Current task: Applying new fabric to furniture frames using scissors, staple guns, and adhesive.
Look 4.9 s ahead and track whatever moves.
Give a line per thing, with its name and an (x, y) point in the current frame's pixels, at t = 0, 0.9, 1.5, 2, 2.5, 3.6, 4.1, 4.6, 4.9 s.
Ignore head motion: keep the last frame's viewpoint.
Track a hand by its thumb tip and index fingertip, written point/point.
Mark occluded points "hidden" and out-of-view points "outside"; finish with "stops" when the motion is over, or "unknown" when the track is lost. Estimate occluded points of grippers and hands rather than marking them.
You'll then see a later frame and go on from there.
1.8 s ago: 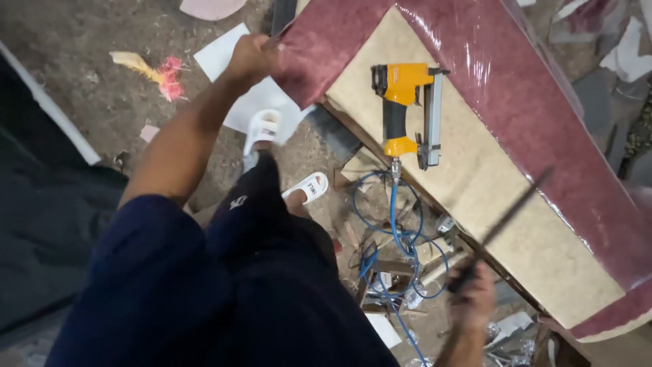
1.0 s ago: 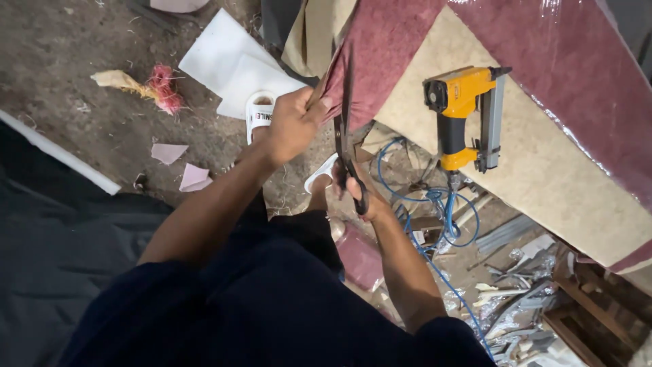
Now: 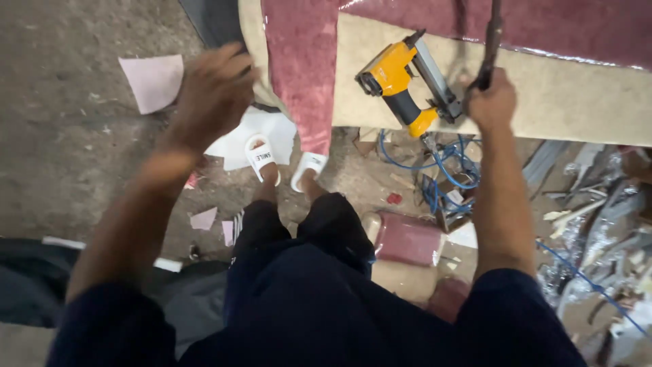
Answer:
yellow pneumatic staple gun: (405, 84) (405, 84) (405, 84) (405, 84) (405, 84) (405, 84) (405, 84) (379, 122) (365, 143)
long pink velvet fabric panel: (304, 66) (292, 28) (284, 29) (322, 105) (315, 99) (293, 49) (303, 41) (303, 53) (304, 55)
left hand: (250, 97)/(261, 74) (278, 88)/(273, 80) (305, 102)/(328, 100) (307, 103)/(325, 99) unknown
right hand: (465, 80)/(483, 80) (321, 128)/(322, 121) (301, 130)/(290, 135) (327, 119)/(314, 120) (326, 116)/(315, 122) (314, 117)/(302, 121) (310, 121)/(294, 128) unknown

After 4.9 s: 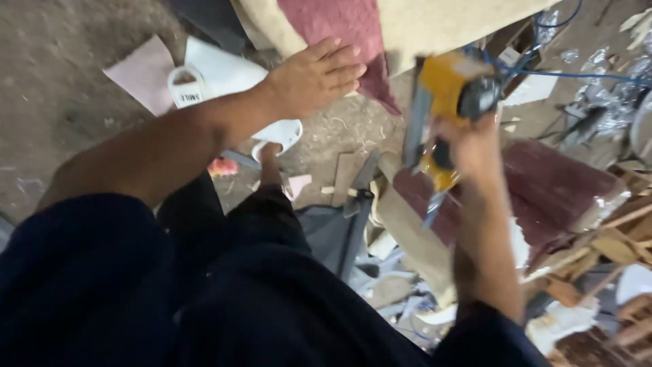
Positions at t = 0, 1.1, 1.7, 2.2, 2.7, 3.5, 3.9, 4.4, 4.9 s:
yellow pneumatic staple gun: (448, 107) (376, 118) (381, 155) (371, 127) (378, 112) (361, 97) (354, 87) (338, 64) (348, 46)
long pink velvet fabric panel: (336, 22) (349, 37) (347, 38) outside outside outside outside outside outside
blue air hose: (560, 73) (316, 205) (469, 161) (477, 78) (471, 49) (463, 46) (295, 134) hidden hidden
left hand: (333, 97)/(356, 82) (338, 95)/(361, 73) (345, 39)/outside (291, 56)/(317, 49) (318, 59)/(338, 58) (336, 33)/(370, 23) (303, 56)/(345, 48) (298, 57)/(337, 60) (238, 22)/(307, 7)
right hand: (436, 123)/(443, 103) (370, 150)/(367, 128) (348, 148)/(346, 135) (326, 148)/(331, 133) (323, 142)/(336, 122) (309, 133)/(328, 120) (302, 129)/(319, 111) (287, 121)/(312, 96) (284, 109)/(306, 84)

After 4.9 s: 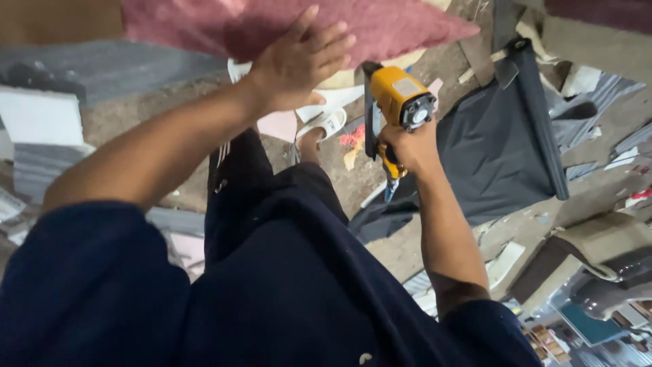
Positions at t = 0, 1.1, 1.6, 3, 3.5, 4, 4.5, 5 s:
yellow pneumatic staple gun: (397, 107) (497, 95) (463, 34) (505, 16) outside outside stops
long pink velvet fabric panel: (265, 25) (278, 7) (414, 8) (324, 40) (290, 10) outside outside outside
left hand: (320, 104)/(348, 56) (431, 8)/outside (409, 21)/outside (430, 39)/outside outside outside outside outside
right hand: (384, 135)/(385, 105) (487, 117)/(490, 94) (460, 62)/(469, 49) (483, 43)/(487, 16) outside (66, 28)/outside outside outside

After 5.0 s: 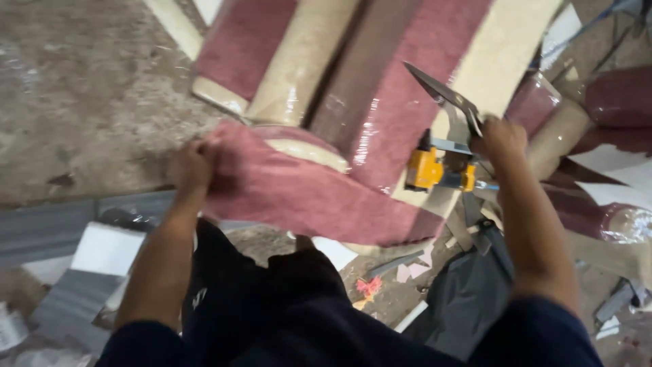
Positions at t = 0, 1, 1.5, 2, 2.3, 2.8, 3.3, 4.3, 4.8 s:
large black scissors: (458, 102) (196, 216) (199, 191) (331, 192) (456, 140) (483, 92) (475, 100) stops
long pink velvet fabric panel: (301, 194) (298, 195) (311, 203) (298, 201) (294, 203) (329, 212) (300, 211) (285, 218) (288, 208)
pink velvet fabric scrap: hidden hidden (229, 156) (184, 131) (195, 131) stops
left hand: (217, 139)/(208, 141) (185, 175)/(178, 170) (179, 181)/(164, 178) (155, 162)/(138, 129) (322, 222)/(321, 186) (245, 178)/(210, 170) (262, 180)/(217, 179) (242, 185)/(240, 191) (237, 181)/(237, 188)
right hand: (477, 139)/(486, 129) (175, 269)/(174, 272) (194, 216)/(179, 232) (316, 214)/(310, 231) (433, 155)/(425, 170) (458, 116)/(469, 114) (260, 170)/(222, 153) (252, 175)/(239, 171) (240, 167)/(238, 155)

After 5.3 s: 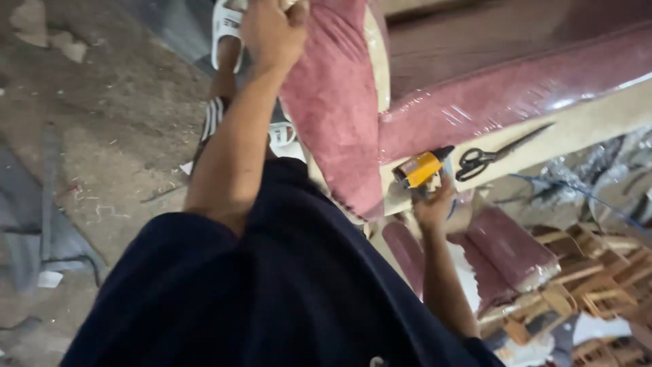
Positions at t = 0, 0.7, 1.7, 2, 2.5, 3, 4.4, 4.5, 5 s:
large black scissors: (494, 156) (494, 156) (494, 156) (494, 156) (482, 150) (414, 176) outside outside outside
yellow pneumatic staple gun: (423, 171) (354, 74) (349, 55) (413, 160) (404, 160) stops
long pink velvet fabric panel: (336, 107) (323, 95) (322, 122) (314, 99) (306, 102) (303, 123) (276, 54) (277, 52) (282, 59)
blue air hose: (570, 191) (529, 168) (374, 179) (467, 236) (440, 200) stops
left hand: outside/(286, 5) outside outside (324, 11)/outside outside (300, 16)/(315, 8) outside outside outside
right hand: (416, 184)/(448, 169) (358, 117)/(355, 90) (346, 87)/(357, 57) (386, 167)/(417, 150) (455, 146)/(467, 152) (376, 188)/(348, 181) outside outside outside

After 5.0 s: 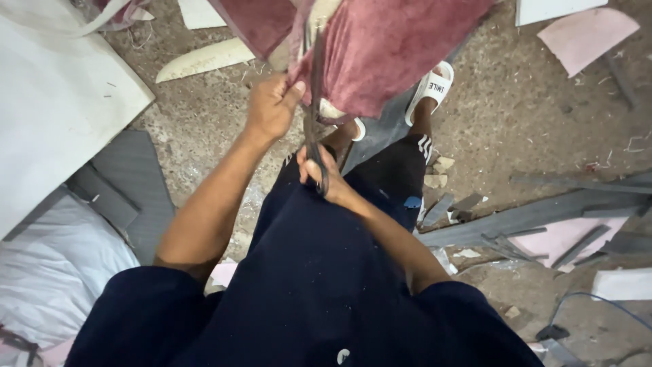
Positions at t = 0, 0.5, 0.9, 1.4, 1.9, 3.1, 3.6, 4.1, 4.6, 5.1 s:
large black scissors: (312, 117) (312, 35) outside outside stops
yellow pneumatic staple gun: outside outside outside outside outside outside outside outside outside (315, 20)
long pink velvet fabric panel: (387, 46) outside outside outside outside outside outside outside outside (455, 4)
small pink velvet fabric scrap: hidden (187, 18) (268, 94) (283, 100) (283, 100) (283, 100) (283, 100) (283, 100) hidden hidden
blue air hose: outside outside outside outside outside outside outside outside outside (385, 109)
left hand: (299, 81)/(301, 89) (199, 42)/(196, 56) (275, 107)/(264, 103) (325, 62)/(306, 75) (316, 57)/(312, 59) (318, 50)/(312, 49) (313, 42)/(303, 50) (323, 27)/(309, 39) (308, 28)/(307, 36) (300, 27)/(301, 35)
right hand: (309, 162)/(302, 157) (311, 120)/(316, 115) outside outside (309, 45)/(308, 42) (303, 44)/(292, 36) (300, 2)/outside outside outside (336, 41)/(320, 32)

